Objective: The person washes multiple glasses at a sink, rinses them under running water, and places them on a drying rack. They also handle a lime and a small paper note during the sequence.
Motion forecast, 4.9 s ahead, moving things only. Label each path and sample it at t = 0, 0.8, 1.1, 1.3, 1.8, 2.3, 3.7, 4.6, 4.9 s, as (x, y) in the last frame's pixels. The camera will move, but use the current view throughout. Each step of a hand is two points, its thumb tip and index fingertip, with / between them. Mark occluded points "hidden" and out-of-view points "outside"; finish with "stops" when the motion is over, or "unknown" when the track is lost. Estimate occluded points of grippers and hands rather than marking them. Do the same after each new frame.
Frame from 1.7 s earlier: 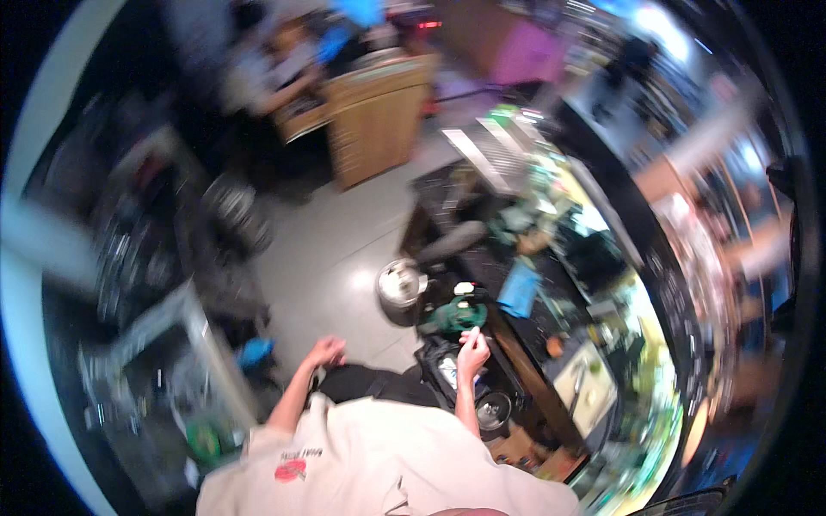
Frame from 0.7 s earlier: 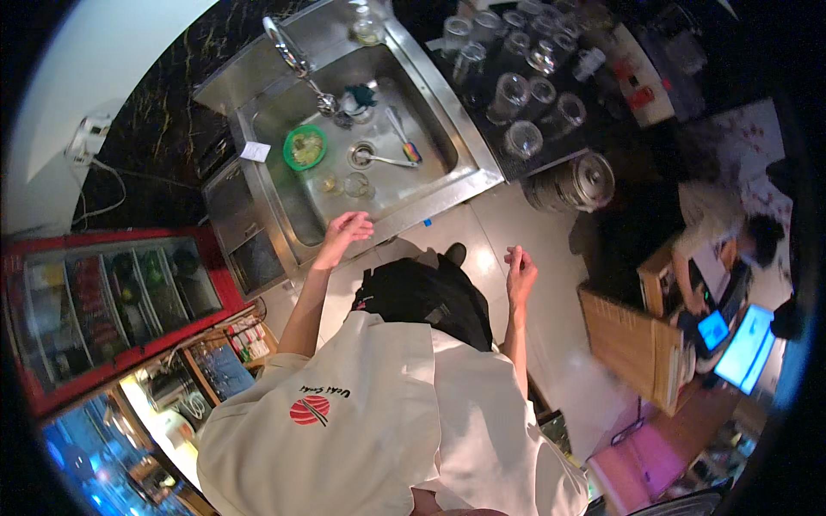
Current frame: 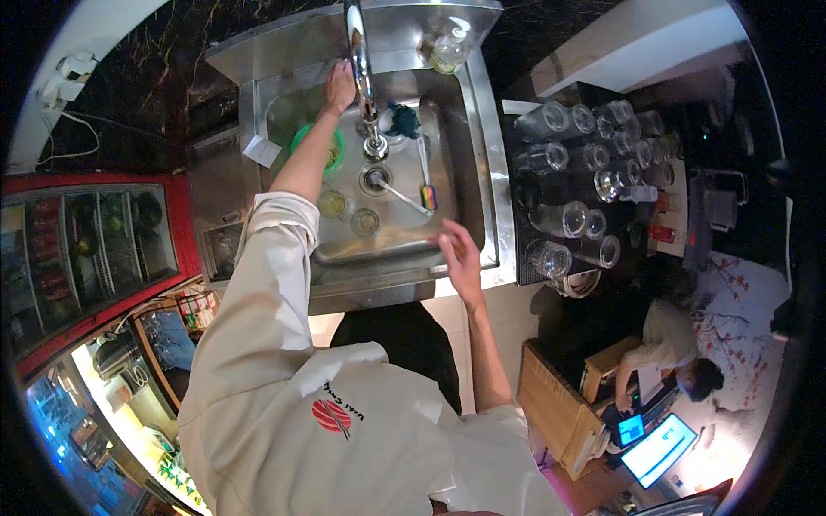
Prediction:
clear drinking glass: (365, 222) (371, 217) (381, 214) (377, 207) (387, 234) (375, 225) (385, 241) (387, 217) (386, 218)
dark green scouring cloth: (404, 121) (404, 121) (401, 126) (397, 125) (400, 139) (401, 153) (401, 215) (437, 214) (437, 213)
left hand: (348, 64)/(348, 61) (375, 237)/(377, 213) (386, 241)/(380, 211) (398, 229)/(380, 198) (384, 212)/(397, 214) (391, 223)/(397, 218) (401, 249)/(411, 234) (392, 235)/(375, 208) (365, 253)/(345, 228)
right hand: (442, 239)/(443, 224) (405, 151)/(404, 146) (406, 137)/(412, 116) (408, 133)/(403, 115) (396, 140)/(398, 139) (412, 161)/(410, 154) (408, 230)/(409, 229) (441, 204)/(433, 206) (441, 207)/(434, 209)

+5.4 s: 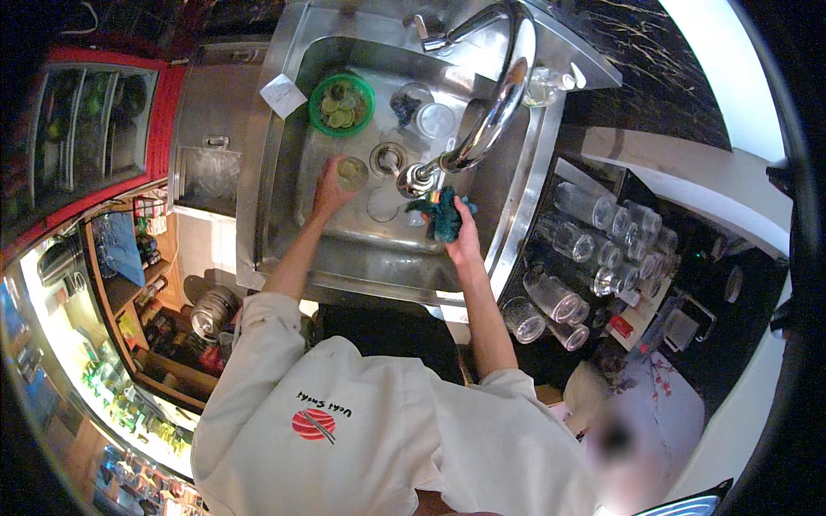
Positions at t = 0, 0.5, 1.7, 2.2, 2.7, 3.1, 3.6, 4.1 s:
clear drinking glass: (348, 174) (385, 203) (385, 204) (391, 195) (384, 202) (370, 211) (359, 223) (344, 220)
dark green scouring cloth: (443, 215) (452, 182) (397, 212) (404, 208) (445, 129) (436, 120) stops
left hand: (359, 187)/(345, 154) (402, 211)/(409, 177) (389, 227)/(400, 193) (391, 211)/(412, 189) (398, 221)/(398, 195) (385, 219)/(384, 189) (372, 192)/(383, 215) (363, 217)/(363, 190)
right hand: (456, 200)/(442, 195) (458, 169)/(455, 165) (408, 168)/(380, 173) (415, 187)/(402, 184) (451, 106)/(440, 109) (401, 153)/(380, 152) (391, 166)/(367, 164) (384, 165)/(377, 158)

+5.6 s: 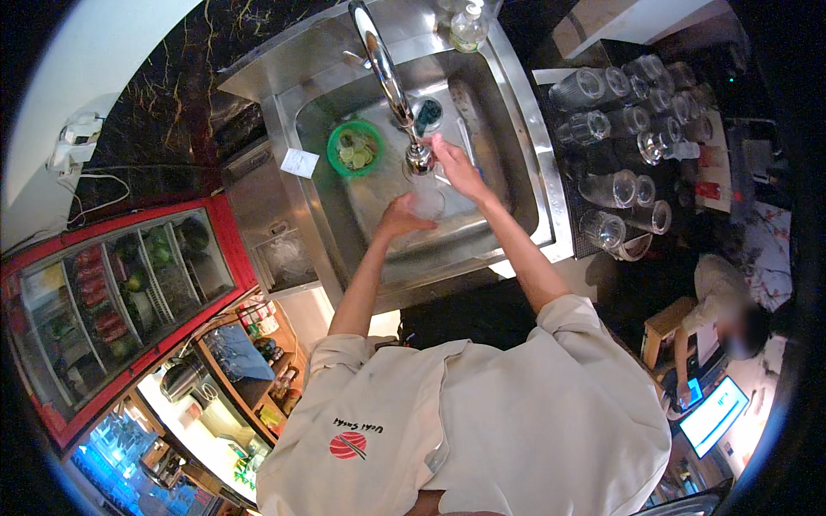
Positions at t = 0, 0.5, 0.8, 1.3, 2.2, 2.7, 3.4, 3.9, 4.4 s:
clear drinking glass: hidden hidden (415, 228) (414, 222) (413, 212) (422, 198) (400, 224) (427, 190) (427, 196)
clear drinking glass: (423, 205) (415, 230) (425, 196) (424, 191) (427, 198) (460, 227) (419, 183) (460, 201) (478, 219)
left hand: (434, 226)/(421, 201) (425, 211)/(426, 222) (432, 216)/(420, 188) (407, 210)/(402, 173) (429, 210)/(423, 182) (431, 212)/(433, 189) (385, 201)/(410, 205) (440, 204)/(427, 178) (442, 213)/(426, 182)
right hand: (433, 140)/(419, 151) (419, 184)/(411, 177) (446, 196)/(441, 173) (419, 214)/(437, 181) (427, 221)/(442, 187) (443, 240)/(469, 211) (419, 172)/(405, 172) (465, 235)/(481, 198) (485, 251)/(509, 215)

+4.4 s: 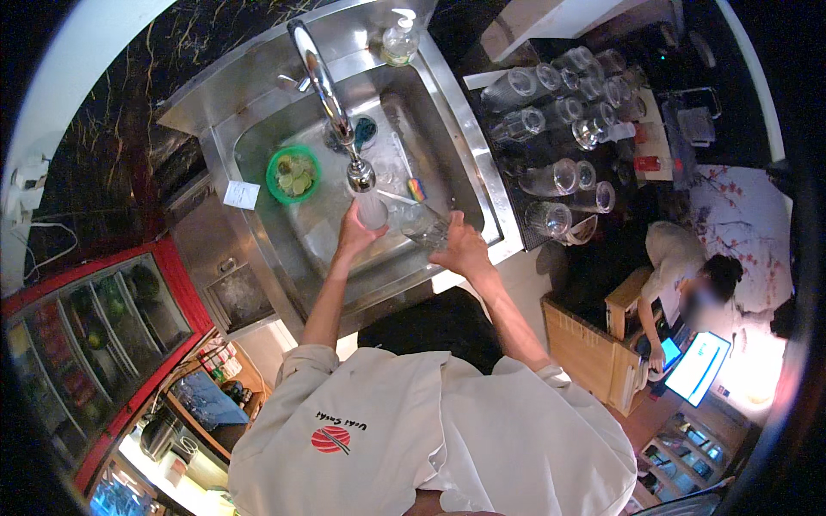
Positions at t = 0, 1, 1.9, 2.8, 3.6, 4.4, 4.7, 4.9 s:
clear drinking glass: (370, 213) (373, 215) (377, 241) (352, 249) (324, 259) (351, 235) (375, 220) (351, 241)
clear drinking glass: (425, 228) (429, 231) (435, 214) (394, 210) (372, 215) (385, 208) (425, 220) (444, 231)
left hand: (388, 228)/(368, 199) (392, 232)/(373, 205) (370, 217)/(372, 212) (343, 213)/(354, 216) (302, 239)/(334, 240) (336, 212)/(354, 217) (369, 198)/(381, 214) (369, 234)/(362, 239)
right hand: (436, 258)/(455, 220) (439, 255)/(452, 215) (441, 215)/(434, 216) (400, 235)/(405, 202) (373, 240)/(381, 192) (385, 228)/(404, 200) (425, 248)/(448, 217) (437, 254)/(450, 222)

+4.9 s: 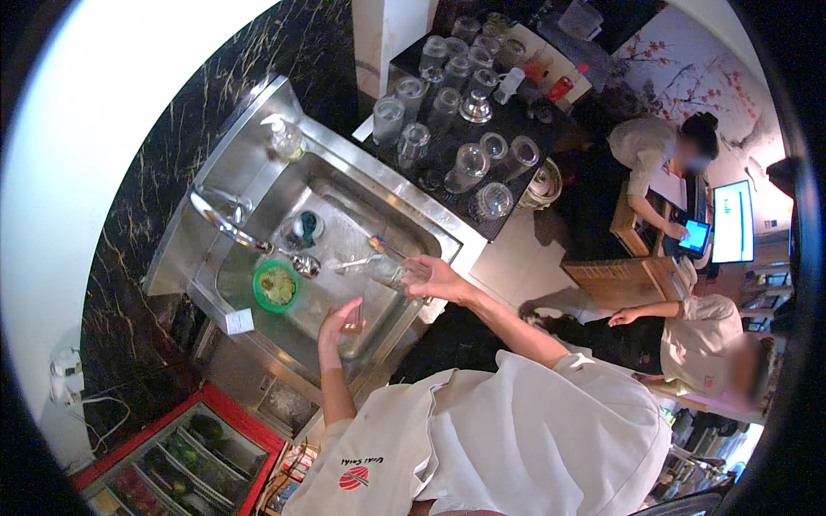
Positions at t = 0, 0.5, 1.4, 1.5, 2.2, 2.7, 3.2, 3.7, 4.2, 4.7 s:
clear drinking glass: (348, 316) (307, 344) (410, 131) (417, 129) (417, 138) (401, 143) (388, 145) (413, 138) stops
clear drinking glass: (396, 272) (443, 223) (517, 110) (511, 108) (499, 99) (511, 95) stops
left hand: (358, 304)/(357, 310) (322, 349)/(298, 343) (438, 135)/(401, 121) (441, 135)/(405, 118) (435, 145)/(419, 119) (420, 149)/(414, 125) (418, 150)/(409, 127) (444, 132)/(429, 111) (396, 270)/(394, 267) (394, 270)/(390, 267)
right hand: (406, 292)/(408, 259) (453, 249)/(433, 212) (501, 124)/(517, 102) (495, 122)/(511, 99) (480, 115)/(502, 95) (541, 119)/(547, 105) (579, 115)/(585, 114) (573, 136)/(587, 154) (480, 293)/(475, 275) (493, 341)/(492, 333)

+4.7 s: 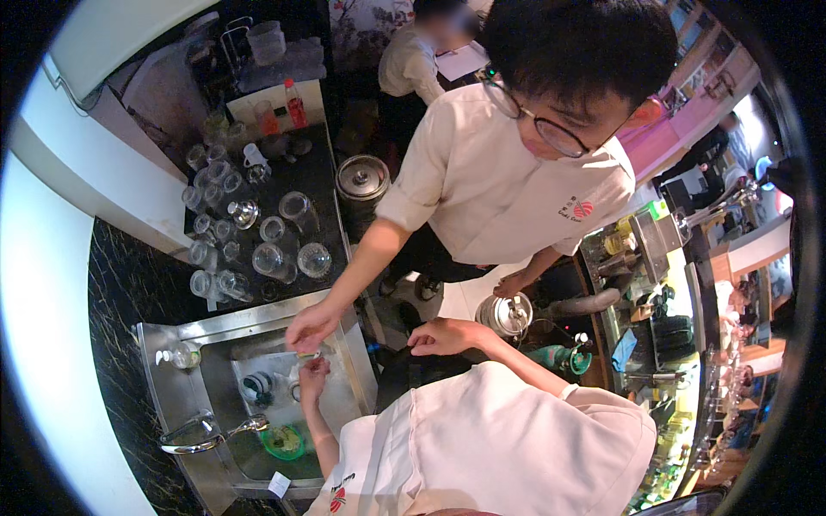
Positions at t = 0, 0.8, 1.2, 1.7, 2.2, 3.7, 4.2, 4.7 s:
left hand: (327, 362)/(325, 361) (359, 375)/(354, 373) (360, 398)/(360, 382) (268, 299)/(253, 278) (272, 291)/(258, 266) (645, 309)/(653, 295) (631, 306)/(635, 300) (631, 312)/(643, 288)
right hand: (416, 353)/(415, 345) (461, 325)/(468, 325) (473, 334)/(479, 337) (470, 339)/(475, 340) (477, 363)/(477, 371) (608, 341)/(621, 338) stops

